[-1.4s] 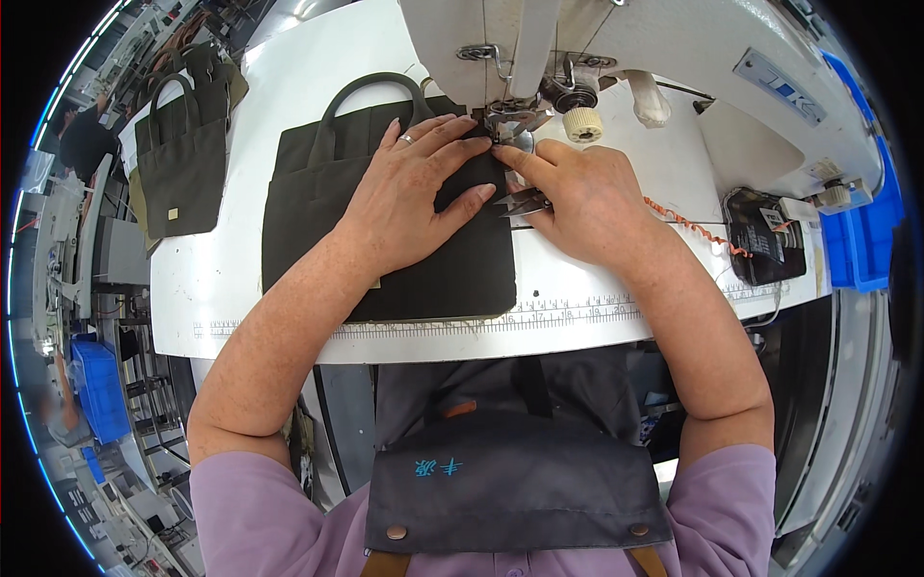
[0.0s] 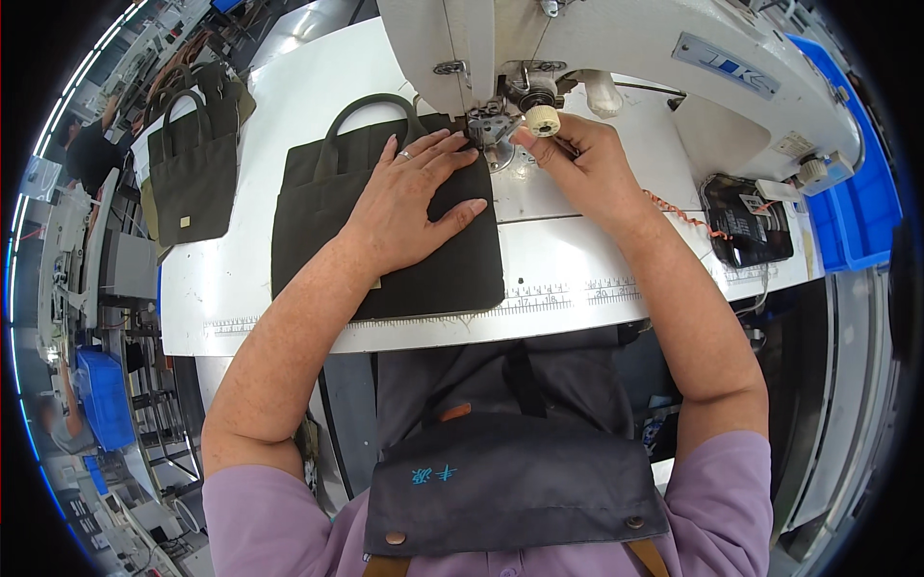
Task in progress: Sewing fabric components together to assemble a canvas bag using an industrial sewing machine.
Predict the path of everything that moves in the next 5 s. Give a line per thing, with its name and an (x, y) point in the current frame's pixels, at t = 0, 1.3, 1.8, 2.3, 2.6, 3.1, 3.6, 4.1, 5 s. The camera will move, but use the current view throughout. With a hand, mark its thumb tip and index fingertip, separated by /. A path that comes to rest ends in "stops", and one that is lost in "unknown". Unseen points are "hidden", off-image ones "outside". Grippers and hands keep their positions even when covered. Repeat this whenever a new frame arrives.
black thread snips on orange cord: (563, 146) (517, 172) (509, 175) (504, 173) (507, 166) (507, 164) hidden hidden (518, 210)
left hand: (475, 202)/(467, 152) (479, 208)/(454, 204) (452, 181)/(448, 189) (456, 198)/(454, 200) (461, 201)/(455, 202) (459, 201)/(455, 204) (484, 217)/(468, 180) (476, 231)/(481, 177) (473, 231)/(476, 184)
right hand: (520, 134)/(523, 132) (504, 176)/(511, 168) (496, 181)/(501, 171) (500, 183)/(511, 175) (510, 174)/(515, 167) (516, 181)/(514, 173) (517, 181)/(515, 177) (515, 179)/(515, 175) (528, 207)/(491, 169)

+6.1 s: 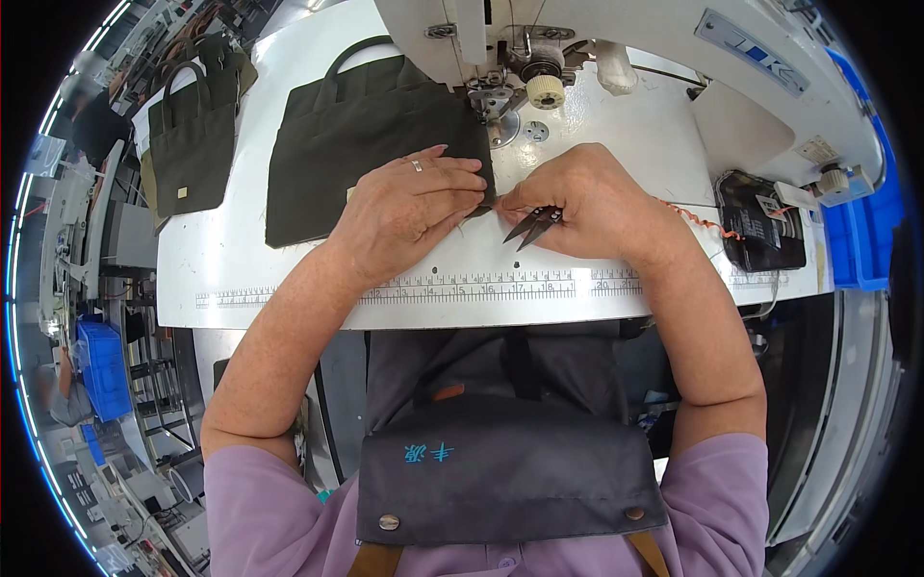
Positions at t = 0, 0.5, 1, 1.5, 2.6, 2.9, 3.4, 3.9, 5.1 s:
dark olive canvas bag panel with handle: (378, 147) (382, 148) (375, 148) (371, 145) (371, 103) (371, 101) (354, 149) (384, 239) (401, 231)
black thread snips on orange cord: (540, 221) (544, 214) (524, 206) (526, 211) (527, 168) (532, 166) (536, 163) (530, 169) (562, 131)
left hand: (460, 209)/(475, 194) (467, 226)/(472, 211) (461, 207)/(465, 195) (427, 217)/(473, 201) (426, 133)/(472, 125) (424, 133)/(471, 125) (436, 172)/(469, 132) (475, 214)/(476, 146) (484, 181)/(491, 130)
right hand: (527, 228)/(507, 210) (531, 223)/(517, 208) (514, 195)/(495, 182) (512, 203)/(501, 196) (530, 176)/(506, 135) (534, 175)/(508, 136) (534, 169)/(509, 135) (530, 172)/(498, 137) (541, 145)/(551, 121)

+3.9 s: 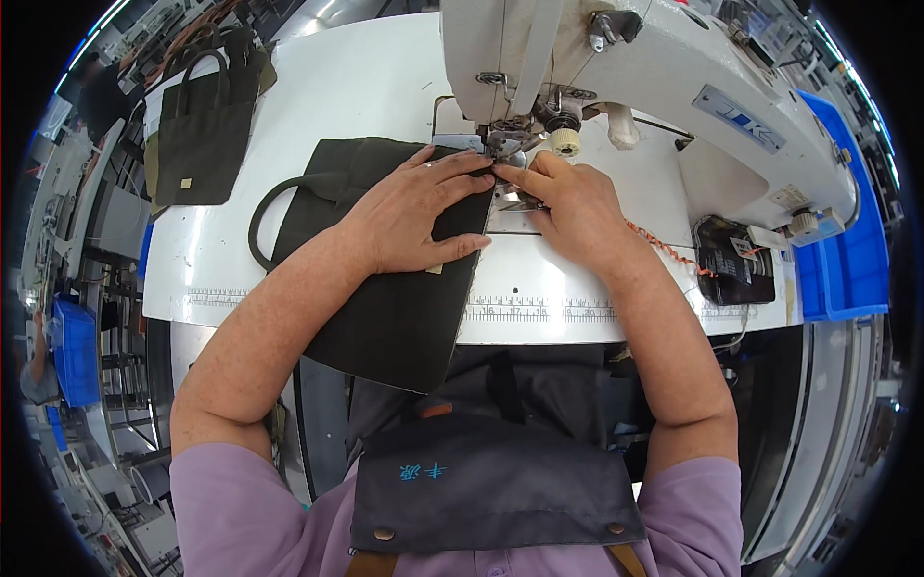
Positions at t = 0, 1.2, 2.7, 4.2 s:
dark olive canvas bag panel with handle: (387, 257) (404, 251) stops
black thread snips on orange cord: (531, 205) (561, 171) (602, 172) (602, 172)
left hand: (476, 241)/(483, 179) (486, 212)/(497, 165) (469, 363)/(479, 350) (386, 342)/(435, 310)
right hand: (528, 207)/(503, 172) (540, 183)/(551, 162) (474, 353)/(481, 378) (501, 348)/(496, 342)

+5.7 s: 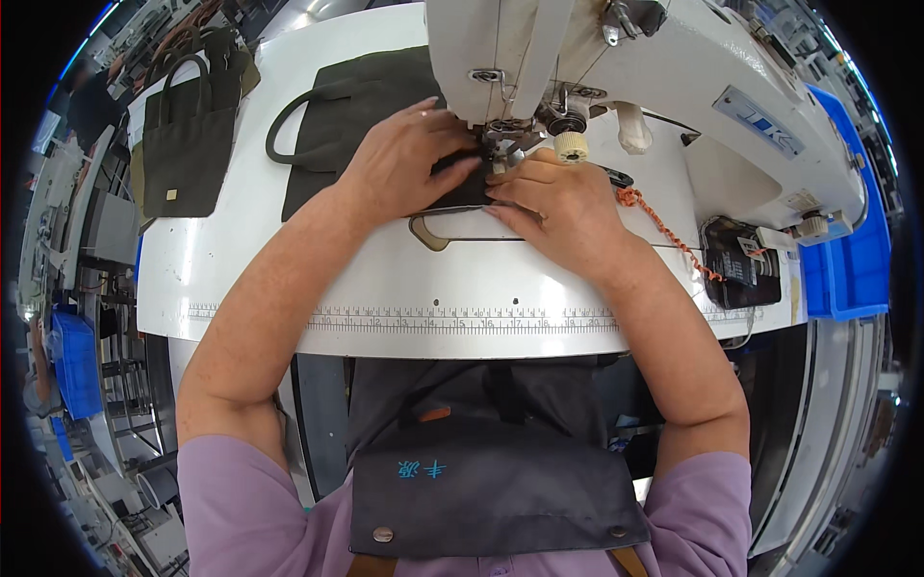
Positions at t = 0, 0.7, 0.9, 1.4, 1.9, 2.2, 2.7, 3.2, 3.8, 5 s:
dark olive canvas bag panel with handle: (387, 137) (384, 121) (385, 114) (388, 113) (352, 188) (353, 186) (352, 181) (385, 269) (387, 243) (398, 240)
left hand: (469, 163)/(468, 145) (464, 185)/(477, 171) (465, 174)/(478, 160) (448, 159)/(470, 144) (455, 201)/(480, 166) (455, 201)/(479, 161) (450, 198)/(475, 154) (478, 236)/(476, 182) (462, 221)/(472, 159) (436, 271)/(452, 251)
right hand: (498, 206)/(500, 197) (509, 194)/(503, 178) (507, 190)/(503, 174) (510, 185)/(506, 172) (513, 182)/(502, 171) (513, 181)/(503, 170) (518, 183)/(506, 166) (513, 186)/(500, 169) (499, 182)/(492, 166) (487, 204)/(489, 188)

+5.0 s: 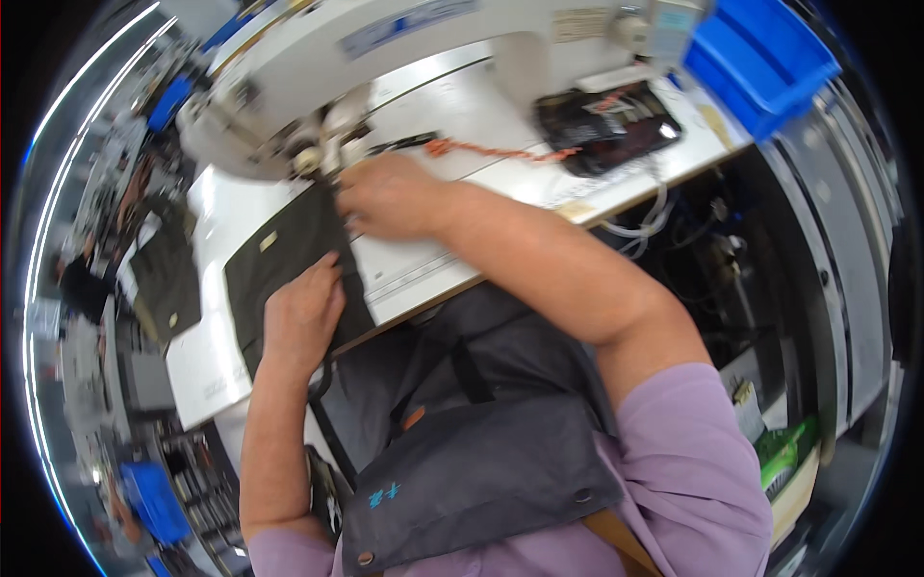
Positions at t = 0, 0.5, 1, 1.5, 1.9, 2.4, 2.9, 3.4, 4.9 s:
dark olive canvas bag panel with handle: (296, 277) (279, 279) (285, 285) (297, 286) (296, 288) (295, 285) (295, 284) (291, 262) (283, 248)
left hand: (335, 287)/(336, 267) (299, 265)/(304, 263) (308, 269)/(309, 264) (360, 273)/(349, 232) (363, 280)/(354, 238) (361, 288)/(357, 242) (362, 291)/(355, 252) (350, 250)/(352, 224) (352, 246)/(344, 221)
right hand: (357, 221)/(353, 210) (351, 228)/(341, 210) (353, 228)/(341, 221) (372, 239)/(371, 236) (377, 239)/(385, 234) (379, 237)/(385, 234) (383, 228)/(374, 233) (376, 214)/(365, 207) (375, 216)/(366, 212)

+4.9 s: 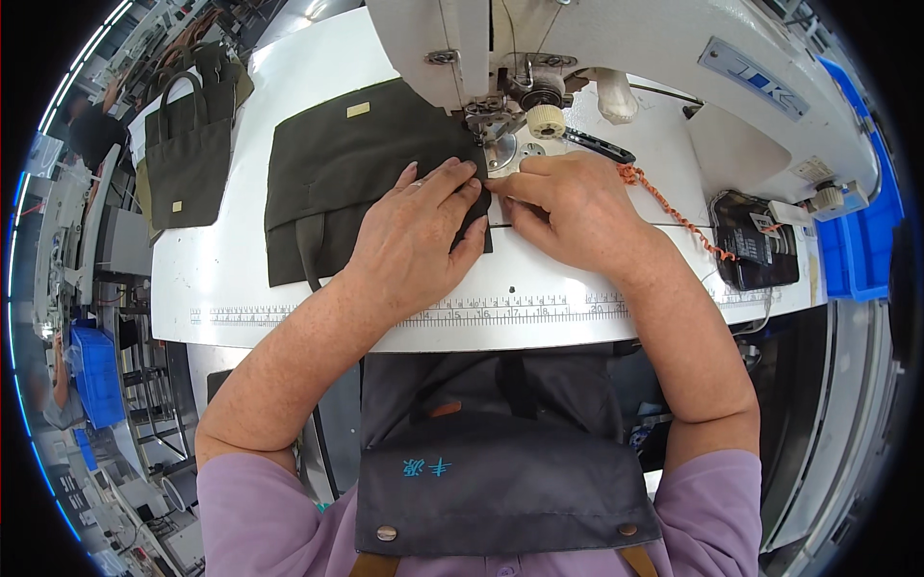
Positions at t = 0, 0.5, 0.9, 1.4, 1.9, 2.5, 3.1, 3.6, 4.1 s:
dark olive canvas bag panel with handle: (375, 182) (371, 143) (372, 127) (337, 240) (337, 252) (241, 355) (267, 349) (233, 384) (148, 463)
left hand: (471, 221)/(471, 185) (465, 168)/(467, 141) (457, 147)/(462, 128) (423, 356)/(424, 277) (306, 366)/(301, 339) (145, 399)/(160, 376) (166, 392)/(179, 367) (163, 409)/(173, 395) (140, 463)/(157, 482)
right hand: (518, 202)/(505, 190) (509, 185)/(501, 160) (514, 172)/(507, 158) (513, 166)/(497, 151) (503, 172)/(488, 165) (523, 177)/(514, 167) (532, 178)/(517, 163) (544, 167)/(526, 154) (553, 150)/(535, 137)

